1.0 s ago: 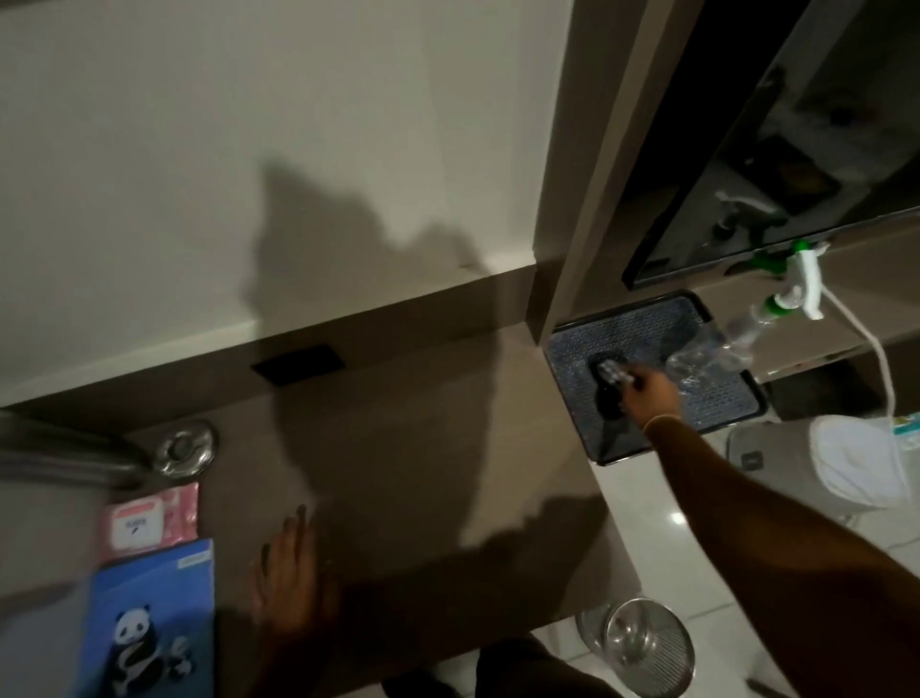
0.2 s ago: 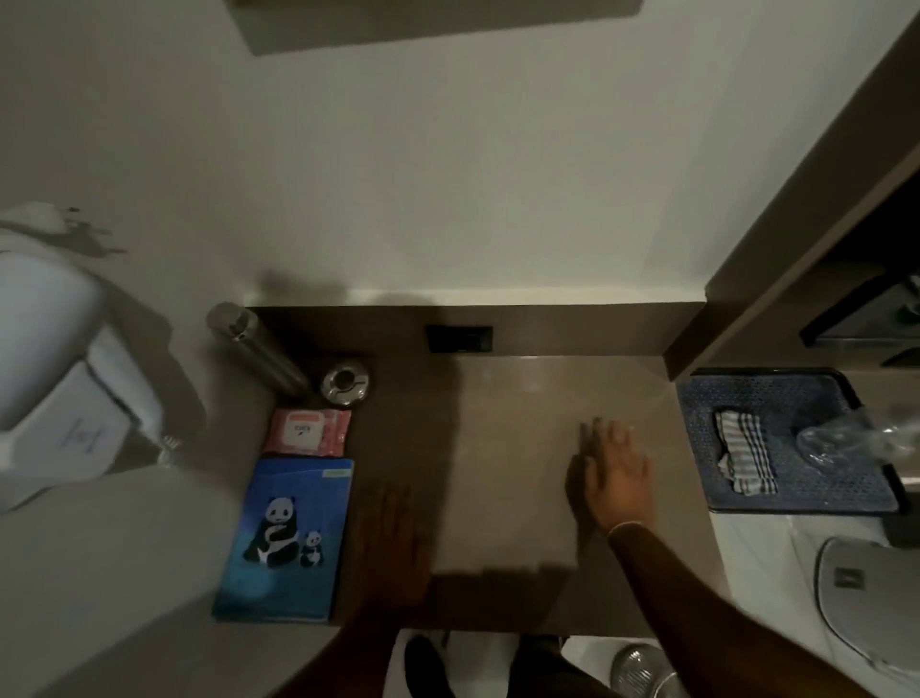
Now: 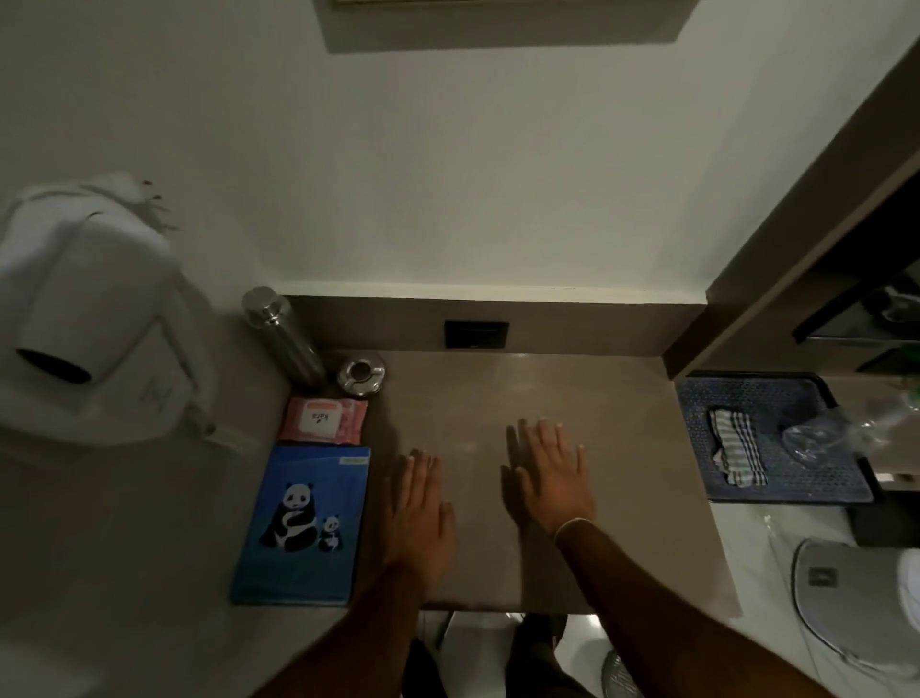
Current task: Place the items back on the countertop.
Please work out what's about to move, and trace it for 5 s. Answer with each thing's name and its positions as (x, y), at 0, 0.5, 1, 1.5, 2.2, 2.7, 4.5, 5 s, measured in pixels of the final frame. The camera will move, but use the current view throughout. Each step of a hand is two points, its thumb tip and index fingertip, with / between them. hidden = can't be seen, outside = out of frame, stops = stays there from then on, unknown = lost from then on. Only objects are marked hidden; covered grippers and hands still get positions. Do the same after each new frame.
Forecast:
blue panda notebook: (305, 522) (307, 516) (316, 519) (308, 523) (332, 527) (421, 486) (490, 406) (490, 406)
pink wet wipes pack: (323, 420) (323, 420) (323, 420) (323, 420) (323, 420) (323, 420) (366, 445) (506, 507)
left hand: (446, 499)/(432, 457) (344, 539)/(310, 522) (339, 560)/(289, 554) (328, 543)/(265, 530) (305, 539)/(294, 549) (379, 497)/(384, 486) (395, 483)/(379, 431) (513, 526)/(505, 468)
right hand: (523, 466)/(534, 422) (467, 516)/(476, 466) (448, 549)/(448, 512) (357, 602)/(360, 556) (348, 553)/(355, 545) (440, 530)/(440, 526) (521, 480)/(514, 493) (524, 503)/(525, 497)

